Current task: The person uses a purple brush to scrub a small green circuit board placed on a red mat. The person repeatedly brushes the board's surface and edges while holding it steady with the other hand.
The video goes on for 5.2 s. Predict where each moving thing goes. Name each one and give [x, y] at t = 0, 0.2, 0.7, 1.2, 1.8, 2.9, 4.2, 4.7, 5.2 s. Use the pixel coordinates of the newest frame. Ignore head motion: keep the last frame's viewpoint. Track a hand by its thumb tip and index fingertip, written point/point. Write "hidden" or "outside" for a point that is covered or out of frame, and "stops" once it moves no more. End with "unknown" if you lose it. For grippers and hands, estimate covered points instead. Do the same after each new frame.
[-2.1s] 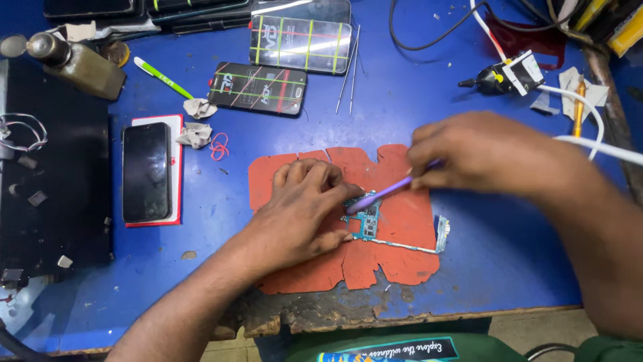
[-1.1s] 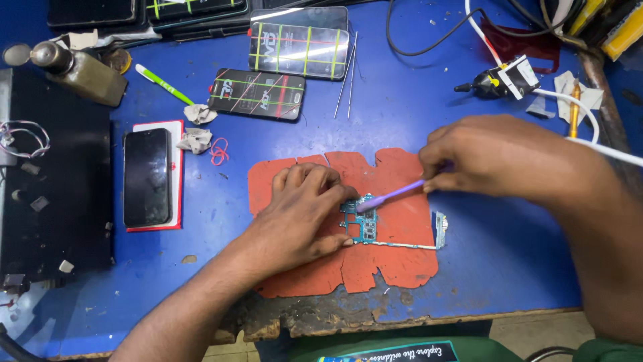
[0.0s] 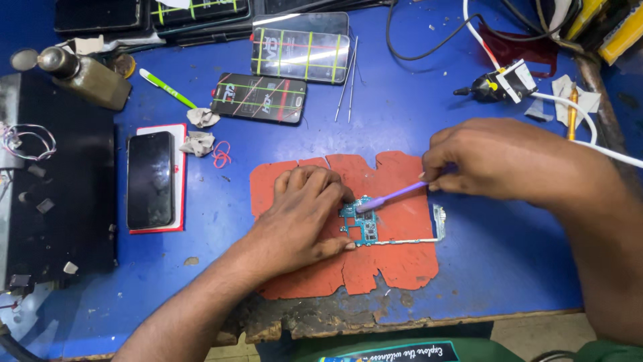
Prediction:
purple brush: [392, 196] [369, 203] [392, 197] [377, 199] [391, 195] [391, 197] [368, 204] [382, 200] [376, 197]
right hand: [430, 199]/[420, 188] [416, 203]/[406, 191] [430, 200]/[421, 187] [419, 198]/[408, 186] [429, 199]/[421, 186] [431, 201]/[423, 186] [418, 200]/[406, 193] [418, 203]/[404, 188] [419, 197]/[406, 179]

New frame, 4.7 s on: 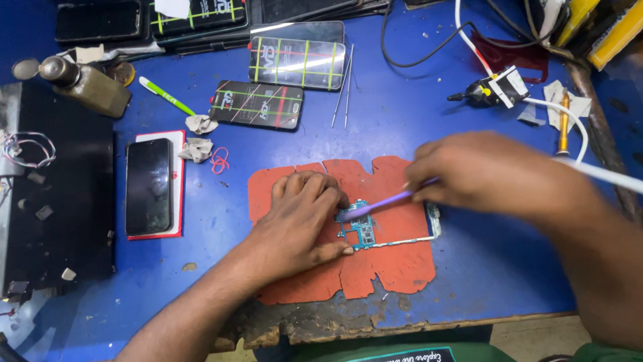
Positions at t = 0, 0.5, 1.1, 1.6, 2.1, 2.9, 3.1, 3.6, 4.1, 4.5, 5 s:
purple brush: [380, 204] [374, 201] [371, 205] [361, 207] [369, 209] [385, 204] [361, 214] [379, 208] [375, 207] stops
right hand: [415, 208]/[402, 192] [417, 201]/[404, 183] [416, 206]/[400, 193] [404, 213]/[388, 204] [415, 213]/[395, 206] [423, 209]/[404, 202] [409, 216]/[398, 209] [413, 215]/[396, 208] [421, 209]/[407, 200] [417, 210]/[400, 201] [416, 211]/[401, 202]

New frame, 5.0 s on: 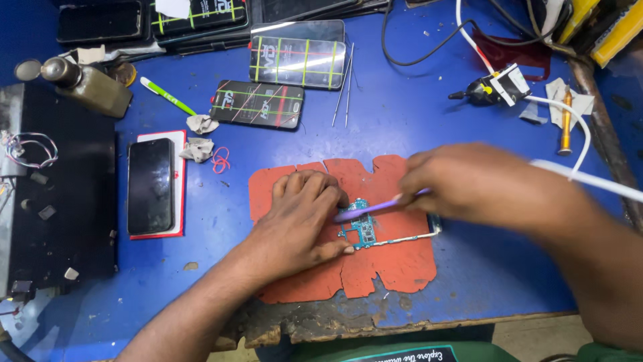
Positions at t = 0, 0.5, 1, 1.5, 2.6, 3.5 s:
purple brush: [373, 208] [387, 200] [364, 208] [377, 205] [375, 206] [371, 206]
right hand: [416, 209]/[401, 200] [430, 204]/[418, 194] [416, 208]/[401, 199] stops

